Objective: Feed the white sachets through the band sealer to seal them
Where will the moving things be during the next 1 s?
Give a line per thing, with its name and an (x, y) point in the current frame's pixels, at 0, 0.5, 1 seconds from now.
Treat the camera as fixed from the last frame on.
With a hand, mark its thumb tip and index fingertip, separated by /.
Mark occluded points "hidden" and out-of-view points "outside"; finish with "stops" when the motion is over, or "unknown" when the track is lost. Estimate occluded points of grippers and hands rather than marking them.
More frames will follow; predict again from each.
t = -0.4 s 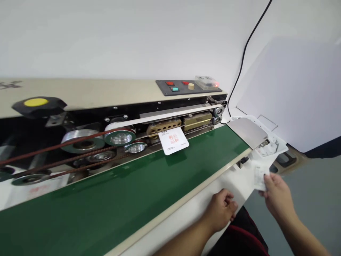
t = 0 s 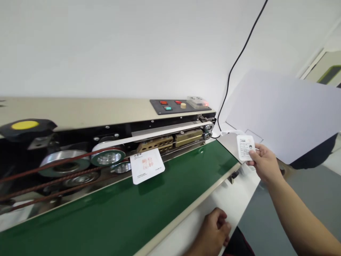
white printed sachet: (246, 148) (221, 137) (213, 138)
right hand: (249, 149)/(249, 144) (225, 138)/(223, 137) (216, 139)/(215, 137)

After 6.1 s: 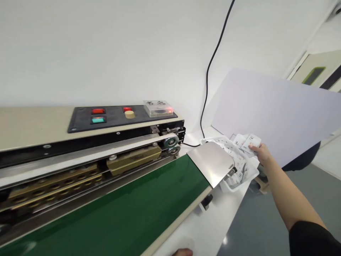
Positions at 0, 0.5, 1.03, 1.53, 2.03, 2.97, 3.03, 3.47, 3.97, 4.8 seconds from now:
bunch of white sachets: (249, 144) (230, 186) outside outside outside outside outside outside outside outside
white sachet with red print: hidden hidden hidden hidden hidden outside outside (237, 233) (200, 158) hidden

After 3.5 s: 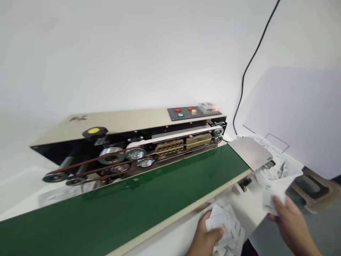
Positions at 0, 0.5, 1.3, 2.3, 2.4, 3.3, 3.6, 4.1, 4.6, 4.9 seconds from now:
bunch of white sachets: (226, 229) (227, 227) (225, 227) (224, 227) (224, 227) (226, 230) (228, 234) (231, 229) (231, 230) (230, 236)
white sachet with red print: (274, 197) (243, 140) hidden (203, 148) stops
white sachet with red print: hidden hidden hidden hidden hidden hidden hidden (245, 204) (241, 205) (232, 218)
left hand: (224, 228)/(220, 211) (230, 236)/(224, 219) (226, 236)/(222, 219) (230, 240)/(224, 220) (229, 240)/(224, 222) (225, 235)/(222, 219) (224, 229)/(224, 223) (228, 228)/(224, 222) (230, 230)/(226, 222) (232, 232)/(227, 221)
right hand: (273, 195)/(271, 193) (245, 143)/(245, 139) unknown

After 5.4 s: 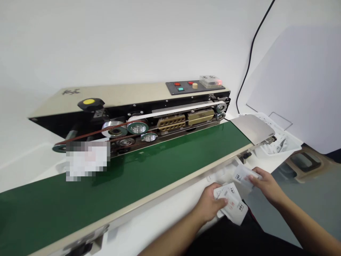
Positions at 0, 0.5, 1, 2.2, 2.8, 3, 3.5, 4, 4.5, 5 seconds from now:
bunch of white sachets: (231, 203) (230, 200) (226, 192) (231, 201) (230, 202) (231, 202) (230, 201) (228, 201) (228, 196) (226, 192)
white sachet with red print: (246, 176) (270, 142) (231, 115) (190, 128) stops
white sachet with red print: hidden (217, 176) (217, 176) hidden hidden (214, 179) (235, 166) (274, 143) (239, 118) (228, 114)
left hand: (232, 201)/(224, 191) (228, 200)/(223, 192) (223, 201)/(220, 190) (229, 211)/(222, 194) (230, 216)/(223, 195) (229, 216)/(223, 196) (230, 217)/(222, 196) (228, 212)/(221, 195) (226, 208)/(221, 192) (226, 205)/(222, 193)
right hand: (246, 174)/(250, 178) (272, 140)/(274, 139) (234, 118)/(236, 114) (238, 182)/(235, 184) (211, 180)/(203, 176) (214, 185)/(208, 180) unknown

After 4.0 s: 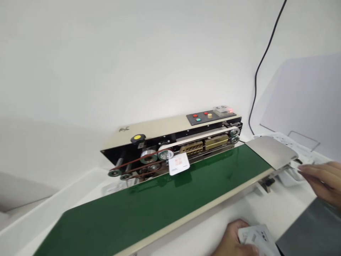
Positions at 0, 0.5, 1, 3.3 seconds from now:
bunch of white sachets: (258, 240) (257, 234) (253, 228) (260, 238)
white sachet with red print: (296, 168) (254, 140) (242, 137) (195, 158)
left hand: (260, 255)/(248, 231) (256, 250)/(247, 228) (256, 245)/(249, 229) (250, 231)/(246, 227)
right hand: (301, 170)/(298, 170) (261, 144)/(258, 150) (250, 140)/(248, 145) (265, 238)/(269, 242)

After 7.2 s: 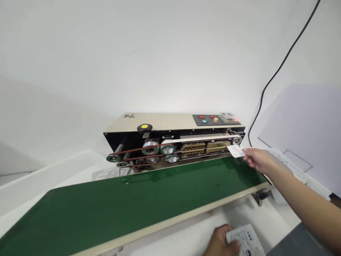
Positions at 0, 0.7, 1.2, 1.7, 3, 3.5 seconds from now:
bunch of white sachets: (245, 240) (242, 244) (246, 247) outside (242, 247) hidden
white sachet with red print: (235, 151) (222, 154) stops
white sachet with red print: hidden hidden hidden (260, 238) (275, 244) (256, 156)
left hand: (239, 243)/(234, 238) (239, 246)/(235, 240) (241, 251)/(235, 241) (247, 254)/(235, 242) (244, 255)/(234, 243) unknown
right hand: (243, 151)/(243, 152) (246, 239)/(242, 228) unknown

